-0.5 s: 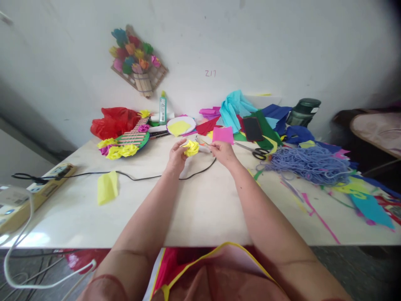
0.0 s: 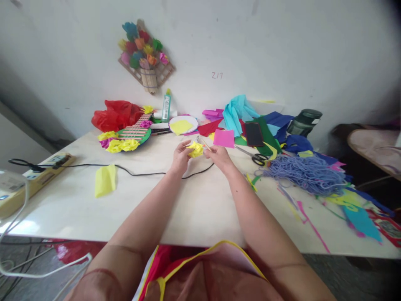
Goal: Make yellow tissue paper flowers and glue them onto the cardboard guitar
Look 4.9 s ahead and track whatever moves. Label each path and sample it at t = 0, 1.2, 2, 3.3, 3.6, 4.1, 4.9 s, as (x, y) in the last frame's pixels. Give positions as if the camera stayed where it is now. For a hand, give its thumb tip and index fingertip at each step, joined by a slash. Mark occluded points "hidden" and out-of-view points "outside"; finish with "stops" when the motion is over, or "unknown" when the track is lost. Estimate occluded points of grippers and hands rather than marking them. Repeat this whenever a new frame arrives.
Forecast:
thin wooden stick: (219, 156) (219, 144) (220, 155) (222, 156) (222, 157) stops
right hand: (204, 150)/(206, 155) (214, 139)/(213, 145) (210, 149)/(208, 151) (211, 151)/(209, 152) (210, 151)/(208, 152) (209, 151)/(209, 153) (208, 155)/(199, 146)

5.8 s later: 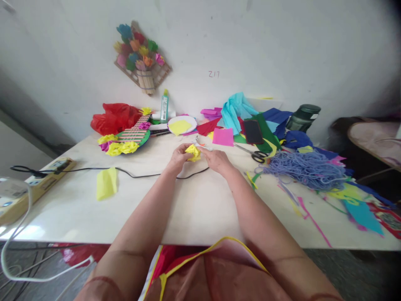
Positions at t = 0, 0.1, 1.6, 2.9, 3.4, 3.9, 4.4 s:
yellow tissue paper flower: (193, 152) (192, 152) (184, 145) (183, 145) (184, 146) (187, 147) (191, 147)
thin wooden stick: (219, 159) (219, 159) (215, 159) (216, 158) (220, 156) (237, 166) (234, 167)
left hand: (193, 156)/(193, 146) (193, 155)/(193, 146) (184, 148)/(179, 137) (183, 147)/(178, 138) (184, 148)/(179, 137) (188, 149)/(183, 140) (192, 152)/(188, 140)
right hand: (206, 156)/(197, 146) (206, 156)/(198, 145) (205, 153)/(205, 152) (206, 153)/(206, 153) (214, 155)/(213, 156) (222, 151)/(222, 148) (196, 151)/(199, 141)

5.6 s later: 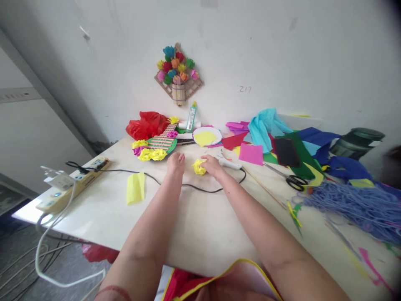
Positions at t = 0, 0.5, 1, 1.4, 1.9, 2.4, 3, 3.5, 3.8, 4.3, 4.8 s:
green cardboard guitar with flowers: (161, 142) (161, 143) (162, 142) (178, 131) (186, 134) (190, 132) (200, 135) (203, 135) stops
white hot glue gun: (224, 159) (224, 159) (220, 157) (221, 160) (225, 158) (236, 151) (228, 154) stops
left hand: (178, 153)/(177, 151) (171, 150)/(171, 147) (172, 153)/(169, 149) (183, 148)/(182, 145) (185, 151)/(186, 150) (186, 151)/(187, 149) (190, 153)/(193, 150) stops
right hand: (201, 165)/(200, 158) (202, 165)/(200, 160) (217, 158)/(215, 155) (224, 165)/(225, 159) (229, 163)/(230, 160) (230, 159)/(232, 159) (223, 160)/(226, 161) stops

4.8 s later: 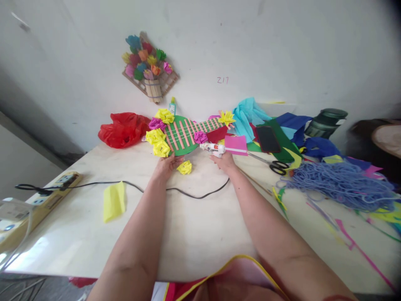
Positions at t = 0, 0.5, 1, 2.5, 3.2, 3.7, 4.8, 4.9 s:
green cardboard guitar with flowers: (184, 133) (185, 133) (185, 133) (186, 133) (186, 133) (184, 133) (174, 130) (173, 130)
white hot glue gun: (213, 148) (211, 150) (210, 150) (211, 149) (211, 149) (211, 149) (205, 153) (203, 156)
left hand: (176, 153)/(177, 150) (176, 153)/(177, 150) (176, 153)/(177, 152) (176, 153)/(178, 152) (177, 152)/(178, 150) (176, 152)/(177, 151) (169, 149)/(170, 147) (169, 150)/(170, 146)

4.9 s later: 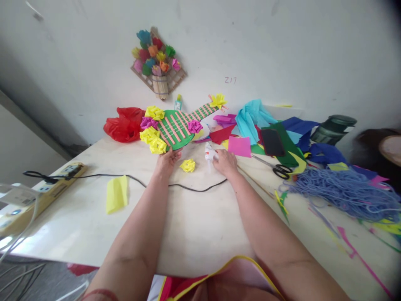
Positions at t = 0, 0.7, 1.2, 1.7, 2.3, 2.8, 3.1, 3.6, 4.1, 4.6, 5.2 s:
yellow tissue paper flower: (187, 166) (187, 166) (187, 166) (188, 167) (186, 168) (198, 152) (200, 146) (198, 143) stops
white hot glue gun: (210, 154) (200, 160) stops
right hand: (214, 158)/(215, 152) (202, 157)/(206, 153) (188, 162)/(189, 158) (189, 166)/(190, 165) (187, 166)/(184, 160) (200, 152)/(198, 144) (204, 146)/(200, 137) (201, 143)/(196, 132) (202, 142)/(195, 131) (202, 141)/(199, 136) (203, 140)/(217, 128)

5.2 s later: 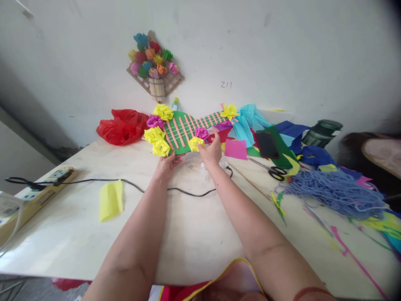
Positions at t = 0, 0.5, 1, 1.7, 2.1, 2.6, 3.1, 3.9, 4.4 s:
right hand: (201, 143)/(215, 131) (196, 144)/(204, 136) (199, 145)/(207, 139) (198, 144)/(203, 143) (197, 144)/(202, 142) (198, 144)/(199, 141) (200, 144)/(206, 135) (200, 145)/(205, 139) (202, 146)/(214, 136)

